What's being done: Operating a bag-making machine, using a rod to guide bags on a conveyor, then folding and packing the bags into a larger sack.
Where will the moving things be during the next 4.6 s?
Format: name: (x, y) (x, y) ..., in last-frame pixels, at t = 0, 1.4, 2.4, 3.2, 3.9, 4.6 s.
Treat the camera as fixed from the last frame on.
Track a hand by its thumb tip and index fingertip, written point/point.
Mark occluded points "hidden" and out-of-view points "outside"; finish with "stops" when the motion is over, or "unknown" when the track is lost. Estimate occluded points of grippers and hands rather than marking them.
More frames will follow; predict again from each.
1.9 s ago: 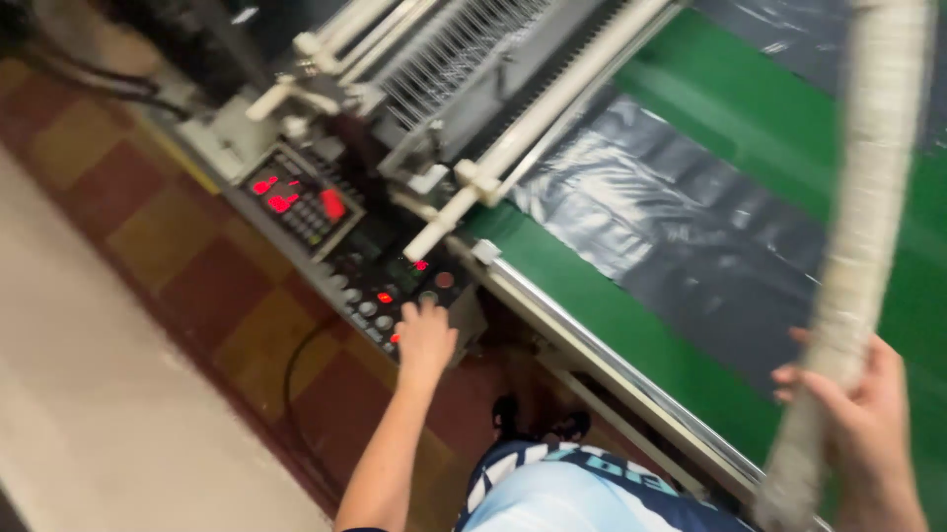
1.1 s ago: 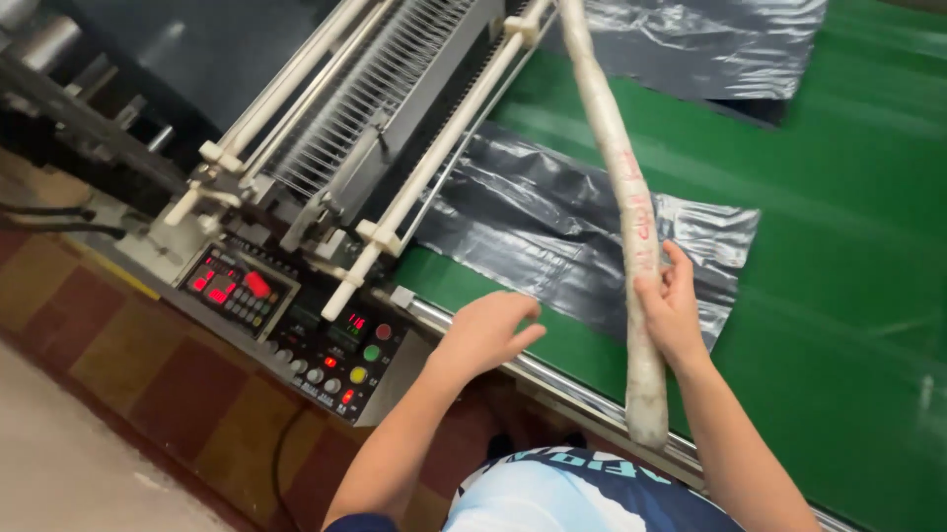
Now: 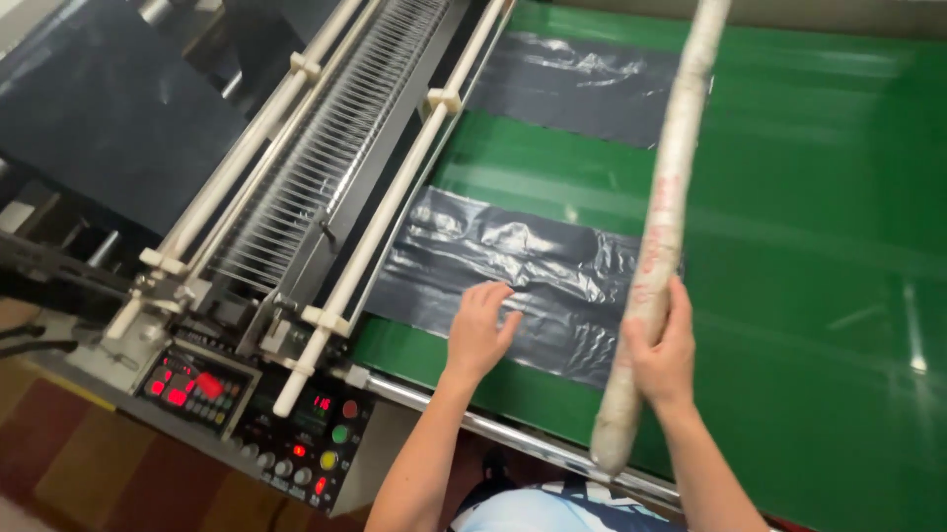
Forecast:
long white wrapped rod with red writing: (669, 199) (552, 148) (540, 177) (639, 214) (506, 180) (592, 191)
left hand: (516, 317)/(513, 295) (489, 238)/(476, 213) (492, 247)/(475, 214) (524, 303)/(517, 269) (489, 244)/(475, 216) (511, 268)/(501, 237)
right hand: (630, 324)/(676, 278) (580, 330)/(602, 279) (564, 333)/(588, 281) (612, 313)/(639, 277) (554, 335)/(564, 288) (592, 316)/(612, 276)

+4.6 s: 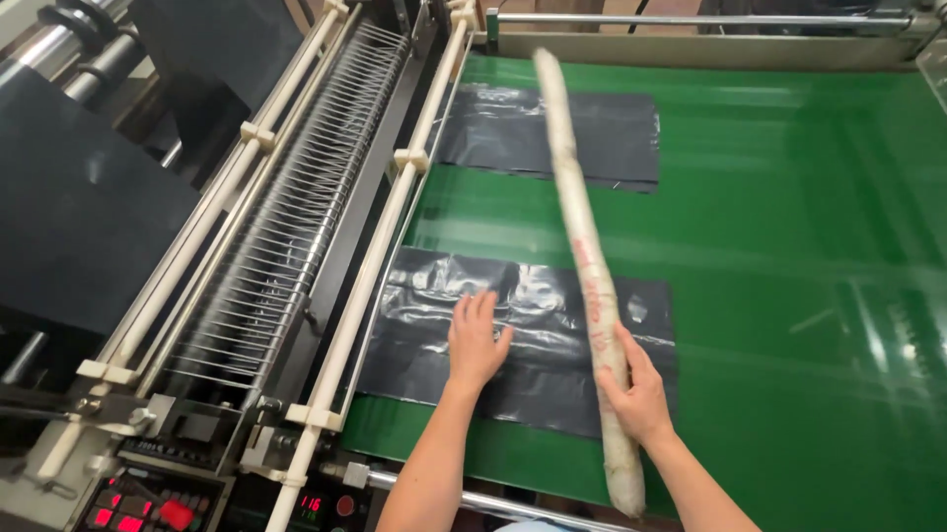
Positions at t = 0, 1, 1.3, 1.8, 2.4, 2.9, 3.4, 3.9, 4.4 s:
long white wrapped rod with red writing: (583, 244) (617, 259) (551, 249) (540, 242) (584, 237) (519, 242) (630, 261) (484, 249) (628, 258)
left hand: (508, 328)/(492, 296) (519, 355)/(504, 325) (499, 315)/(481, 287) (500, 321)/(484, 292) (507, 329)/(493, 295) (490, 314)/(474, 286) (522, 355)/(507, 320) (475, 307)/(457, 283) (526, 355)/(512, 319)
right hand: (604, 373)/(616, 328) (612, 365)/(629, 323) (585, 386)/(598, 336) (580, 386)/(592, 339) (596, 372)/(613, 324) (567, 395)/(576, 346) (621, 360)/(637, 321) (562, 407)/(561, 356) (624, 362)/(638, 324)

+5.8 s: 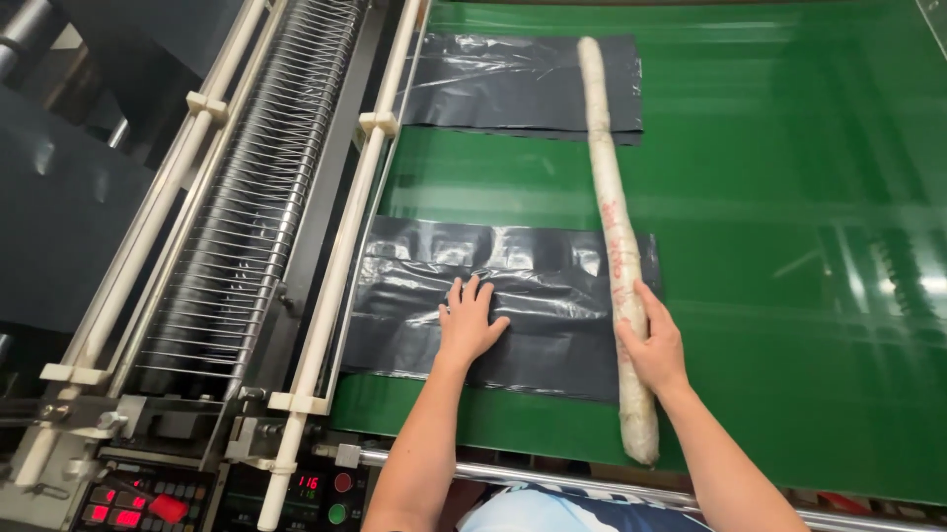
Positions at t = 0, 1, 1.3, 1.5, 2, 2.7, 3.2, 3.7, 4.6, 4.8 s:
long white wrapped rod with red writing: (616, 219) (609, 214) (601, 207) (544, 189) (581, 207) (526, 190) (588, 225) (561, 196) (612, 218) (584, 207)
left hand: (504, 320)/(490, 288) (510, 317)/(497, 289) (508, 312)/(495, 284) (491, 287)/(475, 259) (490, 296)/(476, 270) (482, 283)/(465, 257) (501, 307)/(486, 277) (492, 295)/(479, 262) (506, 329)/(493, 298) (501, 313)/(487, 276)
right hand: (621, 325)/(636, 281) (621, 324)/(630, 283) (616, 326)/(628, 284) (598, 342)/(605, 297) (612, 332)/(622, 287) (591, 353)/(598, 304) (609, 333)/(620, 290) (603, 341)/(615, 293) (620, 328)/(636, 286) (607, 335)/(621, 289)

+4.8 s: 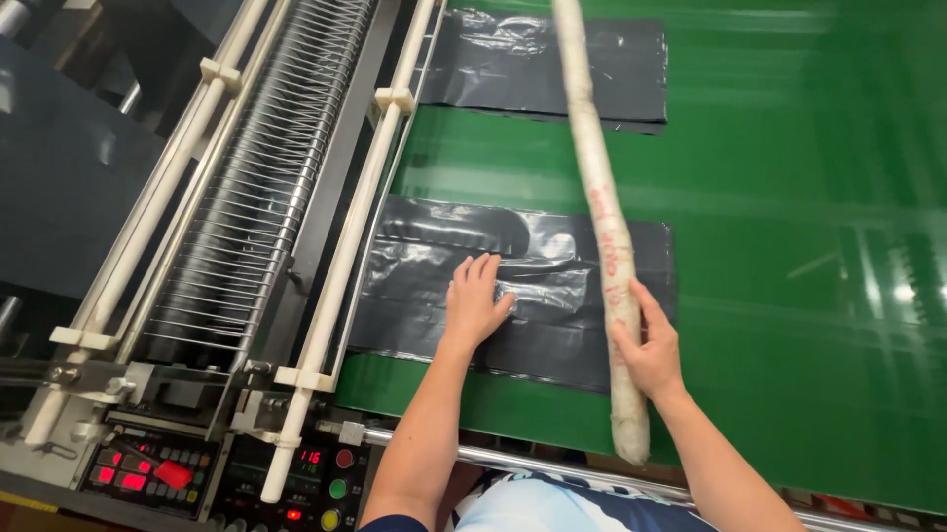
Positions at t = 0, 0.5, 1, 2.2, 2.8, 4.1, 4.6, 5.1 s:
long white wrapped rod with red writing: (601, 195) (519, 208) (627, 211) (632, 216) (484, 199) (505, 207) (627, 210) (498, 211)
left hand: (510, 299)/(497, 261) (494, 275)/(479, 240) (514, 315)/(505, 286) (522, 316)/(516, 288) (468, 262)/(448, 235) (487, 269)/(476, 247) (527, 314)/(516, 280) (481, 268)/(469, 248)
right hand: (616, 327)/(634, 281) (580, 356)/(591, 307) (625, 320)/(643, 279) (629, 320)/(646, 282) (577, 357)/(576, 311) (586, 353)/(590, 305) (628, 322)/(650, 280) (577, 363)/(580, 315)

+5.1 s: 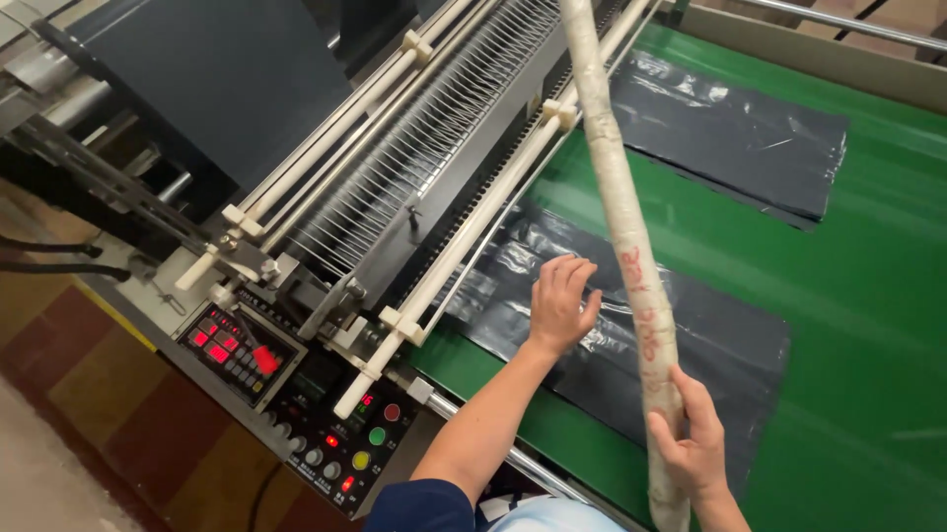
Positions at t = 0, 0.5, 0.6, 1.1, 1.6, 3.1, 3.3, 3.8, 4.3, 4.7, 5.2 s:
long white wrapped rod with red writing: (630, 244) (762, 286) (770, 287) (645, 245) (734, 282) (750, 285) (712, 253) (673, 245) (743, 282) (645, 241) (752, 290)
left hand: (595, 290)/(593, 267) (606, 338)/(603, 309) (607, 345)/(603, 313) (594, 294)/(592, 271) (614, 339)/(612, 303) (630, 360)/(627, 322) (624, 329)/(624, 295) (608, 315)/(607, 287) (620, 347)/(621, 312) (588, 293)/(583, 263) (607, 344)/(610, 317)
right hand: (657, 415)/(677, 370) (726, 398)/(759, 366) (729, 397)/(765, 366) (659, 412)/(681, 368) (706, 402)/(736, 367) (710, 387)/(739, 355) (694, 393)/(717, 355) (666, 399)/(696, 357) (701, 392)/(732, 357) (657, 408)/(681, 366) (720, 397)/(749, 363)

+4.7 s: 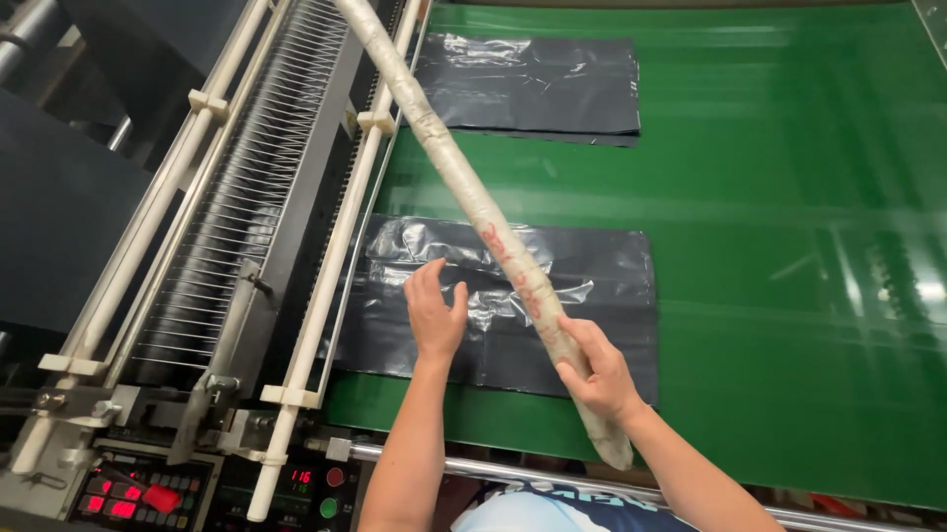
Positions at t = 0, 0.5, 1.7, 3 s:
long white wrapped rod with red writing: (485, 219) (596, 222) (603, 229) (585, 225)
left hand: (461, 285)/(444, 260) (504, 321)/(496, 295) (496, 315)/(478, 289) (519, 322)/(505, 300)
right hand: (556, 363)/(558, 318) (608, 327)/(619, 286) (616, 333)/(626, 294) (602, 334)/(611, 292)

